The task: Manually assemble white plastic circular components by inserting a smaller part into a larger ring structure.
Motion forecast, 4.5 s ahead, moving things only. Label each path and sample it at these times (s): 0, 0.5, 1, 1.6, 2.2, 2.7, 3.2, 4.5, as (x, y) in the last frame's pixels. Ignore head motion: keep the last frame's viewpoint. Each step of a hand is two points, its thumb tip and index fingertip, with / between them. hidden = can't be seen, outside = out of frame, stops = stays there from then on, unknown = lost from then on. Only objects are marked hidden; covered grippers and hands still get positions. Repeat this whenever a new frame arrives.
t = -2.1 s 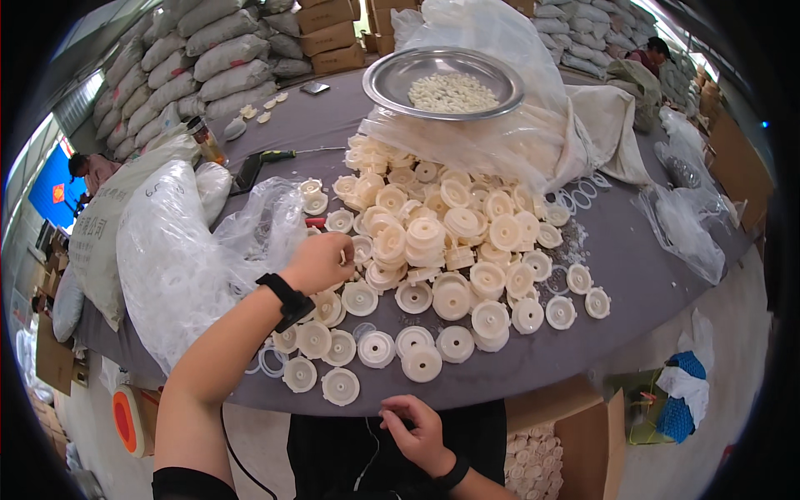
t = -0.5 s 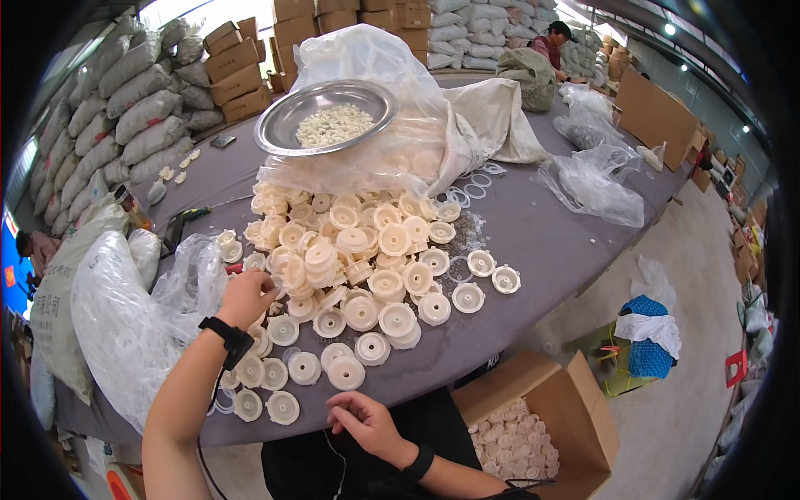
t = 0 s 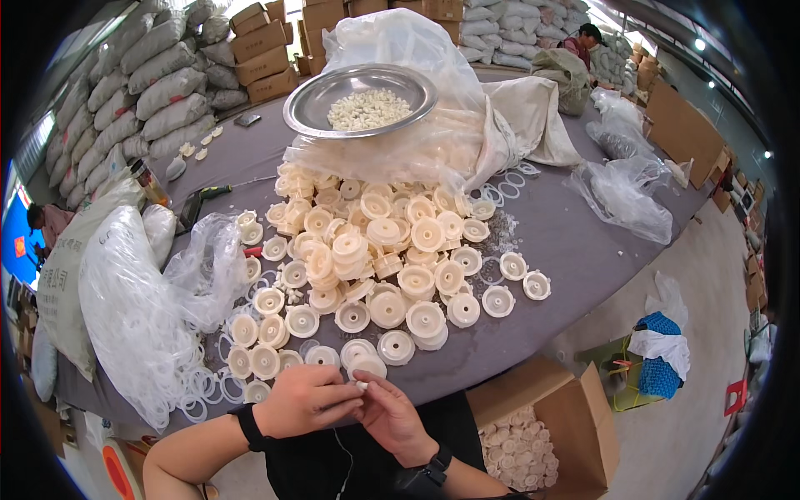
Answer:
small white plastic pin: (361, 385) (434, 364) (434, 363) (441, 363) (373, 379) (381, 381) (380, 381) (374, 378)
left hand: (352, 400)/(351, 391) (471, 301)/(475, 298) (469, 299)/(471, 298) (447, 332)/(445, 327) (327, 345)/(330, 339) (331, 334)/(329, 333) (332, 339)/(330, 327) (331, 342)/(331, 338)
right hand: (373, 383)/(354, 372) (434, 368)/(435, 356) (435, 369)/(432, 355) (441, 370)/(441, 359) (375, 389)/(375, 377) (381, 391)/(382, 377) (383, 388)/(382, 378) (378, 383)/(376, 373)

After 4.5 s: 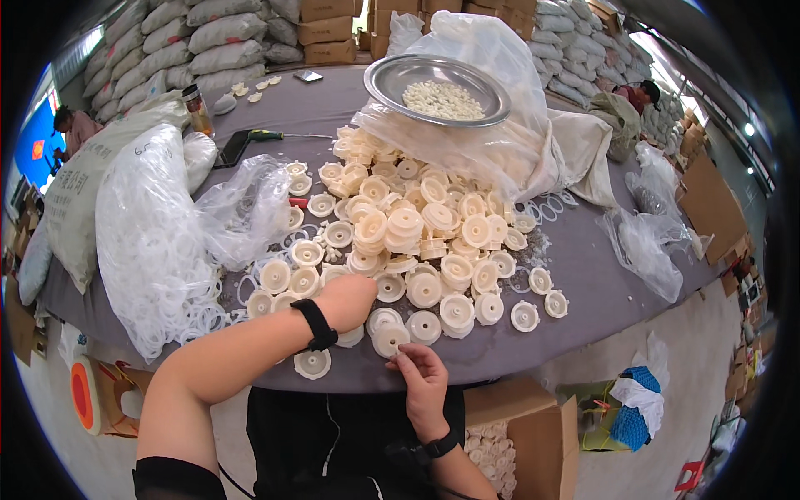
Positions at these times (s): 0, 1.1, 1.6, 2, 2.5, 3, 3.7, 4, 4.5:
white plastic round cap: (389, 286) (389, 286) (389, 286) (374, 288) (386, 325) (384, 347) (429, 355) (419, 357) (399, 368)
small white plastic pin: (398, 350) (402, 353) (401, 353) (403, 355) (386, 337) hidden hidden hidden hidden
left hand: (360, 307)/(359, 304) (373, 296)/(373, 288) (375, 288)/(371, 276) (372, 281)/(364, 272) (379, 329)/(372, 318) (375, 352)/(371, 338) (361, 308)/(361, 302) stops
right hand: (401, 356)/(401, 347) (406, 358)/(405, 349) (406, 360)/(406, 350) (404, 359)/(406, 348) (388, 347)/(387, 335) (381, 358)/(395, 336) (435, 356)/(425, 346) (423, 358)/(416, 345) (398, 371)/(404, 354)

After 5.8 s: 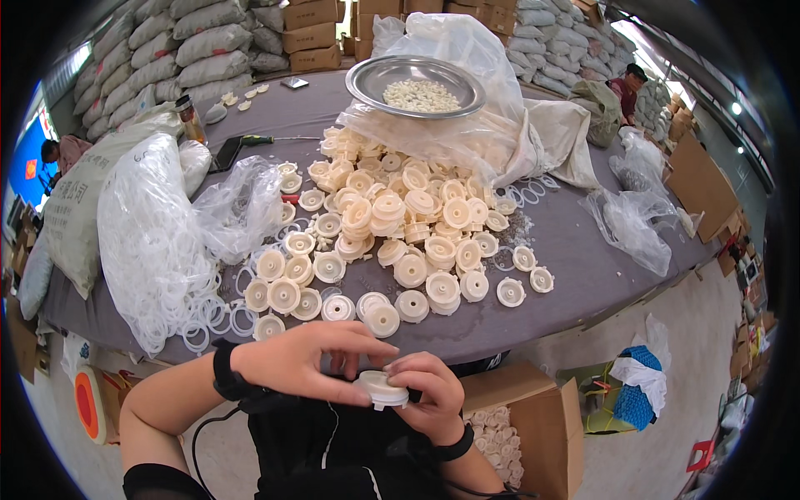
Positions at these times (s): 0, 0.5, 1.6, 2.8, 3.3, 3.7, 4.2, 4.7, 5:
white plastic round cap: (381, 389) (373, 401) (324, 299) hidden hidden (321, 286) stops
left hand: (367, 395)/(387, 367) (358, 420)/(373, 393) (317, 289)/(328, 279) (382, 291)/(381, 284) (360, 289)/(368, 279) (382, 323)/(389, 311) (381, 329)/(385, 320) (379, 334)/(386, 314) (375, 336)/(382, 318)
right hand: (387, 392)/(391, 376) (386, 397)/(386, 386) (371, 354)/(375, 352) (394, 337)/(387, 326) (413, 329)/(408, 324) (406, 327)/(400, 318) (408, 334)/(402, 326) (399, 337)/(392, 328) (395, 339)/(389, 328)

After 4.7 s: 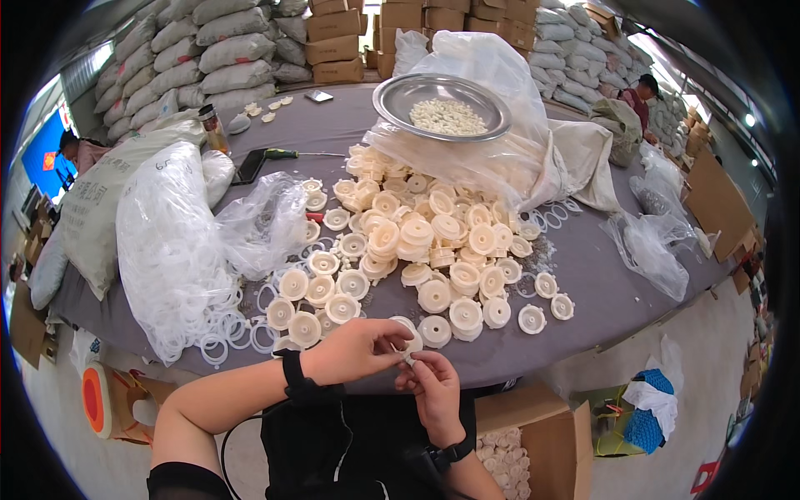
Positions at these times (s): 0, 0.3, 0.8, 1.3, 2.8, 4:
white plastic round cap: (434, 296) (434, 296) (434, 296) (434, 296) (419, 332) (409, 370)
left hand: (400, 360)/(408, 340) (396, 361)/(404, 343) (269, 229)/(271, 227) (257, 240)/(258, 237) (407, 341)/(416, 323) (327, 291)/(329, 282)
right hand: (419, 362)/(413, 353) (415, 364)/(410, 352) (426, 362)/(423, 354) (421, 366)/(422, 355) (415, 358)/(417, 347) (405, 372)/(408, 356)

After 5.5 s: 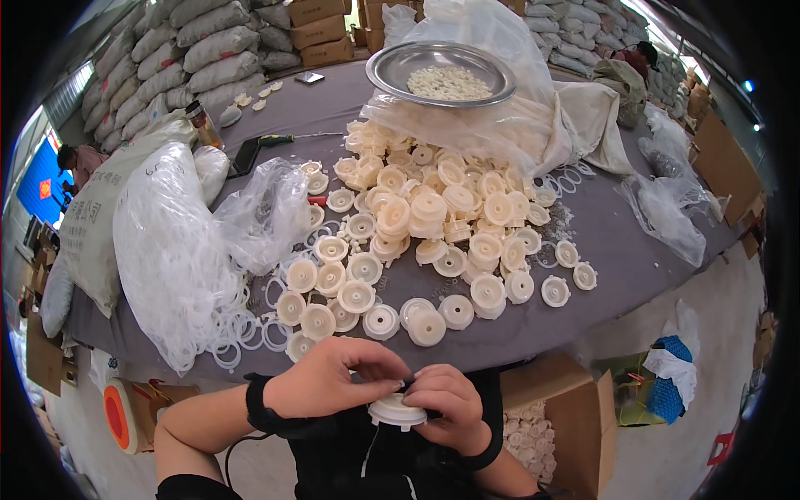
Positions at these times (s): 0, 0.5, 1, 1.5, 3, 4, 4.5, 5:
white plastic round cap: (398, 409) (397, 432) (398, 422) (404, 420) (412, 414) (382, 294) (406, 272) (406, 272)
left hand: (392, 385)/(401, 373) (390, 417)/(401, 408) (387, 408)/(396, 398) (391, 420)/(405, 402) (392, 428)/(404, 413) (373, 269)/(371, 265) (383, 269)/(383, 268) (376, 270)/(381, 263)
right hand: (403, 411)/(408, 397) (400, 426)/(408, 416) (402, 421)/(408, 408) (406, 421)/(411, 406) (406, 414)/(420, 401) (404, 371)/(416, 342) (402, 375)/(406, 356) (406, 372)/(407, 356)

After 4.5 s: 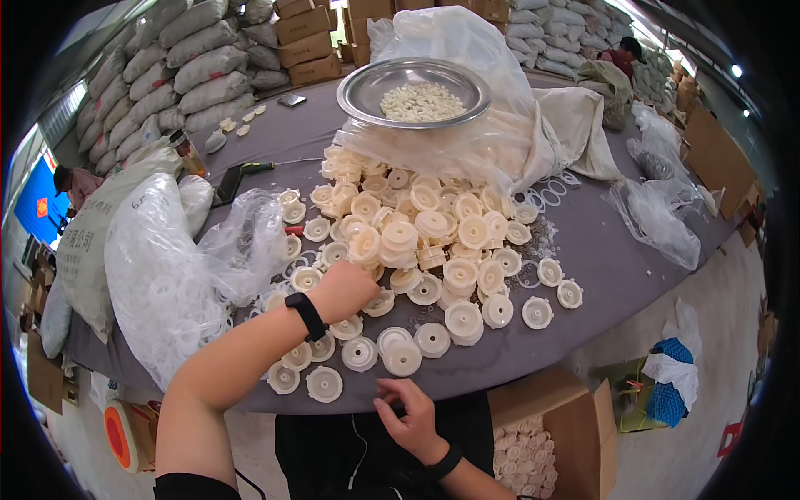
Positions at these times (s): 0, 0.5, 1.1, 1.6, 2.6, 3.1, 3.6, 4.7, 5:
white plastic round cap: (424, 289) (424, 289) (424, 289) (424, 289) (424, 289) (424, 289) (426, 287) (408, 358) (402, 368)
small white plastic pin: hidden hidden (427, 365) (425, 368) (414, 373) (413, 374) (422, 369) (402, 376) (399, 383)
left hand: (360, 297)/(360, 296) (352, 299)/(356, 292) (409, 330)/(420, 319) (418, 322)/(421, 314) (398, 371)/(406, 362) (401, 379)/(412, 368) (419, 311)/(432, 299) (396, 364)/(385, 356) (387, 378)/(380, 369)
right hand: (379, 402)/(382, 383) (383, 399)/(383, 384) (428, 368)/(429, 356) (429, 372)/(430, 363) (423, 374)/(418, 376) (421, 373)/(416, 371) (431, 372)/(427, 363) (405, 383)/(406, 370) (401, 390)/(401, 379)

